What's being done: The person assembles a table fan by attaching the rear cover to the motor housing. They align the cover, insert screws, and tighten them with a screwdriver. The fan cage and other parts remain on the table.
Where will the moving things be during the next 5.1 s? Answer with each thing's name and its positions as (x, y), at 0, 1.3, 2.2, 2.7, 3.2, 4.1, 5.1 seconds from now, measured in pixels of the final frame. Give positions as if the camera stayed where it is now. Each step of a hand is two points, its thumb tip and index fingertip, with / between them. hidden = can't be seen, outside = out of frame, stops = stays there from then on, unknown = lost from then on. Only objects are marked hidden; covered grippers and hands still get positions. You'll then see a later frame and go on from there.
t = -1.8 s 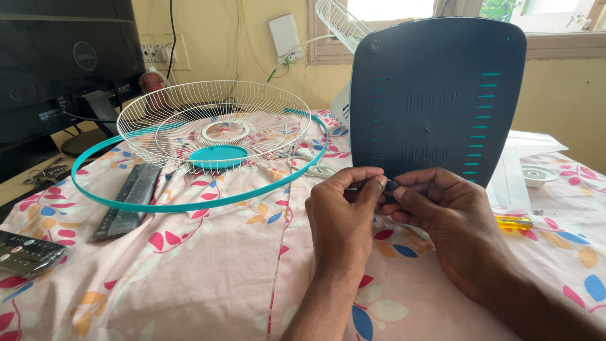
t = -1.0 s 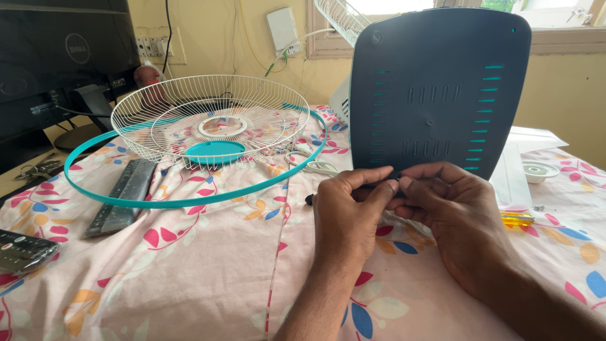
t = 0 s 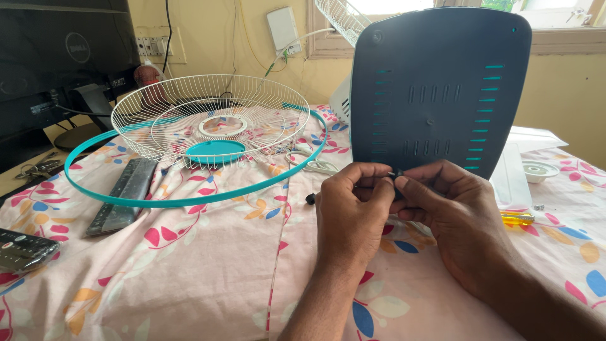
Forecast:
small black rubber foot with screw: (396, 176) (441, 129) (530, 37) (526, 26) (518, 22) (509, 16) (517, 16)
left hand: (387, 179)/(389, 172) (424, 121)/(422, 129) (497, 52)/outside (495, 45)/outside (498, 44)/outside (496, 46)/outside (499, 33)/outside
right hand: (407, 179)/(400, 181) (458, 129)/(444, 130) (531, 46)/(532, 41) (524, 36)/(525, 27) (513, 35)/(518, 26) (513, 17)/(502, 21) (523, 27)/(511, 23)

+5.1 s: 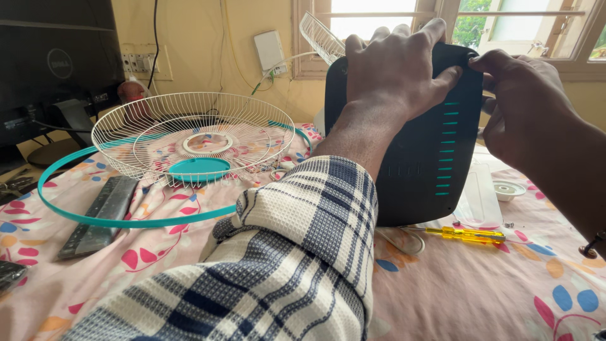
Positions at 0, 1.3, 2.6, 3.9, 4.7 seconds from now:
small black rubber foot with screw: (472, 58) (469, 66) (465, 63) (459, 60) (459, 59)
yellow-handled screwdriver: (464, 234) (464, 234) (464, 234) (556, 112) (523, 93)
left hand: (457, 72)/(437, 34) (459, 77)/(469, 56) (464, 69)/(462, 54) (456, 67)/(457, 47) (457, 66)/(457, 48)
right hand: (477, 68)/(467, 63) (475, 68)/(464, 70) (479, 100)/(483, 89) (532, 124)/(522, 119) (514, 101)/(507, 93)

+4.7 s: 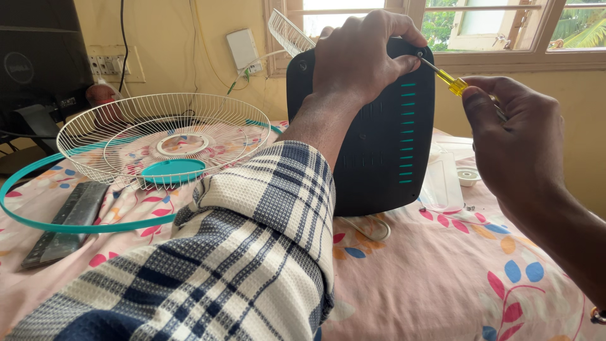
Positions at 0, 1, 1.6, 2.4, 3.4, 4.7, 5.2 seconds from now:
yellow-handled screwdriver: (455, 85) (459, 78) (467, 76) (450, 80) (452, 84) (455, 74) (449, 76)
left hand: (419, 61)/(418, 43) (420, 62)/(409, 31) (422, 61)/(411, 38) (419, 56)/(411, 38) (418, 56)/(409, 36) (419, 55)/(412, 33) (421, 63)/(416, 28)
right hand: (469, 93)/(464, 85) (472, 70)/(479, 82) (462, 80)/(474, 57) (446, 82)/(465, 74) (464, 71)/(458, 70) (444, 79)/(467, 69) (454, 67)/(464, 72)

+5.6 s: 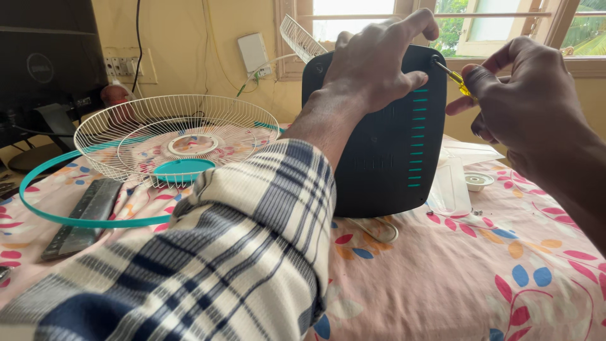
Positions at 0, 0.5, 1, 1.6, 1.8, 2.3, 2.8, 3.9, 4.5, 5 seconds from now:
yellow-handled screwdriver: (460, 81) (461, 87) (476, 92) (472, 73) (471, 71) (482, 71) (471, 70) (485, 71) (479, 60) (459, 63)
left hand: (430, 78)/(436, 33) (449, 86)/(457, 73) (447, 78)/(449, 68) (423, 69)/(406, 38) (421, 67)/(401, 35) (419, 67)/(399, 33) (426, 65)/(399, 35) stops
right hand: (468, 69)/(480, 70) (464, 68)/(477, 73) (473, 113)/(490, 87) (487, 75)/(487, 70) (491, 64)/(494, 83) (476, 79)/(502, 60) (477, 69)/(496, 66) (505, 51)/(492, 69) (479, 64)/(480, 48) (485, 71)/(476, 68)

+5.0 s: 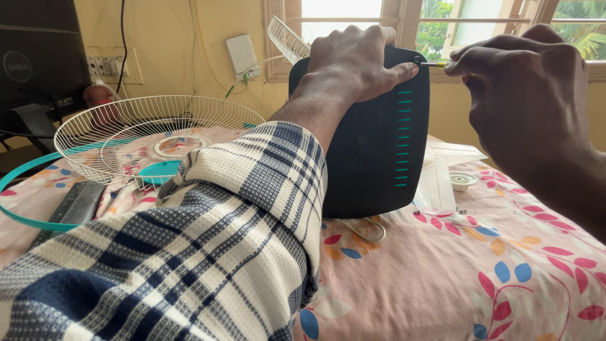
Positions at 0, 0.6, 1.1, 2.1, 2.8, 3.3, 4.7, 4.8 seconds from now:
yellow-handled screwdriver: (443, 64) (463, 72) (460, 80) (463, 71) (450, 80) (459, 83) (449, 86) (452, 84)
right hand: (468, 72)/(460, 69) (478, 63)/(473, 69) (481, 73)/(470, 83) (468, 68)/(472, 60) (461, 75)/(444, 91) (477, 75)/(475, 85) (460, 80)/(453, 89) (463, 75)/(457, 85)

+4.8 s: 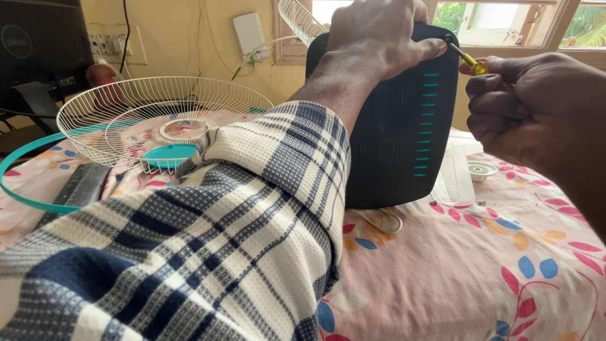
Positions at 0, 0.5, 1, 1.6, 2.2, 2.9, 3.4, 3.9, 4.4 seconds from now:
yellow-handled screwdriver: (477, 67) (486, 67) (489, 59) (479, 69) (489, 77) (492, 62) (490, 58) (494, 62) (494, 57)
right hand: (490, 58)/(482, 69) (473, 71)/(480, 60) (477, 71)/(481, 51) (483, 58)/(476, 67) (498, 50)/(485, 65) (476, 72)/(488, 55) (478, 67)/(483, 50) (481, 71)/(488, 55) (477, 66)/(484, 50)

